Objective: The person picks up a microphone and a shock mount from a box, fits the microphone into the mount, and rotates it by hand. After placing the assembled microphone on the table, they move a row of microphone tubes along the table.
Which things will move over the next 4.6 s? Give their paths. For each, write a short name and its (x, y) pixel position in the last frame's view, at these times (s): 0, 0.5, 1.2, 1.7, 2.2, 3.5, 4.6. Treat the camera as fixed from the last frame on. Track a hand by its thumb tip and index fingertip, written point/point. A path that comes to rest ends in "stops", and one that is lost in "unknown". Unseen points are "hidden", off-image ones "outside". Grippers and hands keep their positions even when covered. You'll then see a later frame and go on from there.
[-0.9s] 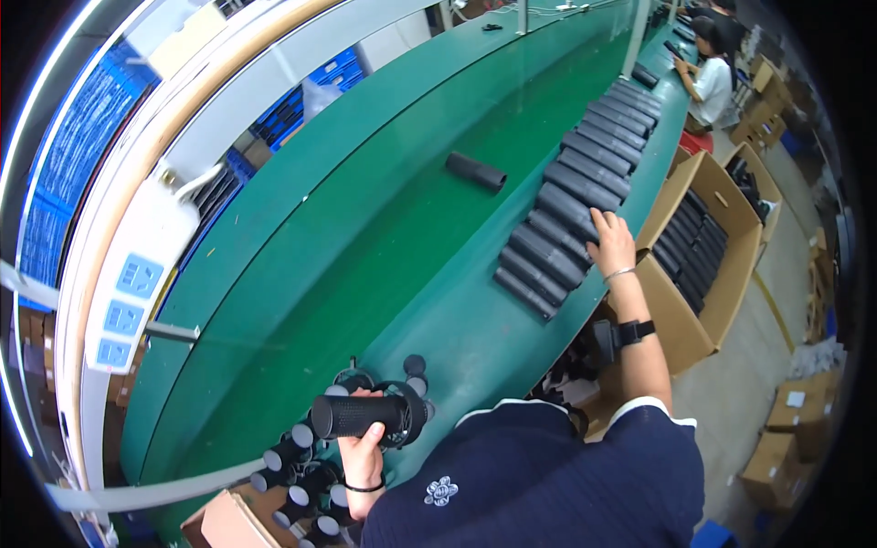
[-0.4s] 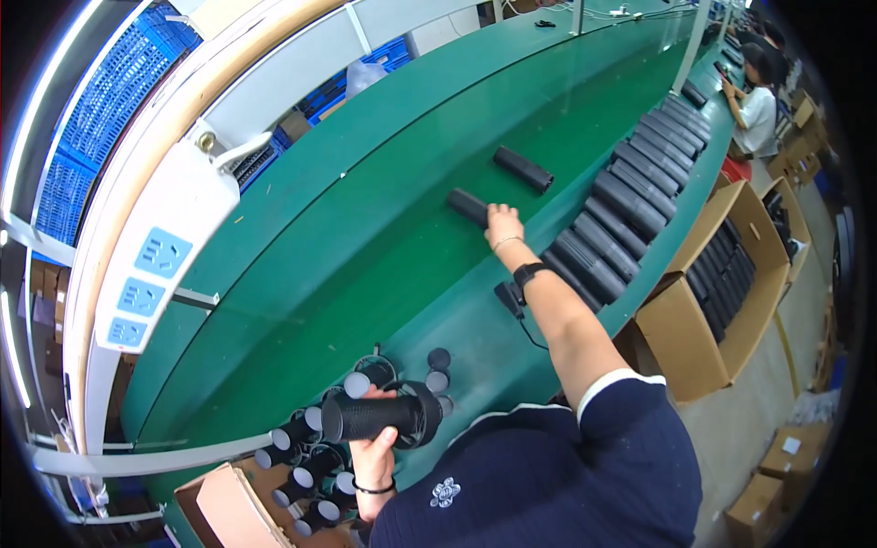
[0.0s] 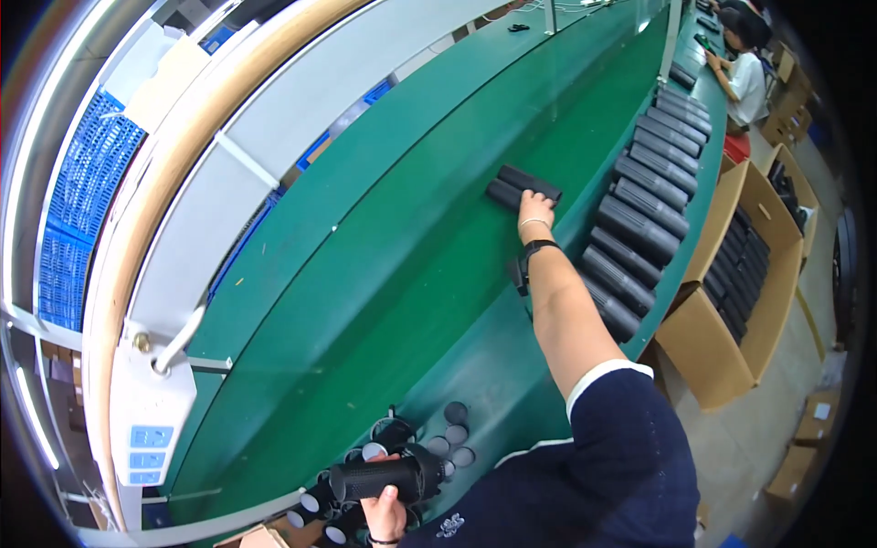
black microphone in shock mount: (384, 478) (389, 472) (390, 487) (375, 480) (389, 470) (385, 498) (383, 499)
black microphone tube: (513, 197) (567, 146) stops
black microphone tube: hidden hidden (468, 301) (512, 193) (554, 142) stops
left hand: (396, 488)/(382, 459) (397, 484)/(385, 448) (398, 500)/(385, 464) (382, 488)/(372, 460) (393, 483)/(383, 446) (393, 510)/(381, 475) (387, 511)/(377, 477)
right hand: (532, 204)/(535, 193) (557, 247)/(560, 233) (501, 318)/(497, 280) (532, 200)/(533, 187) (528, 281)/(530, 266) (525, 305)/(525, 280) (548, 307)/(543, 282)

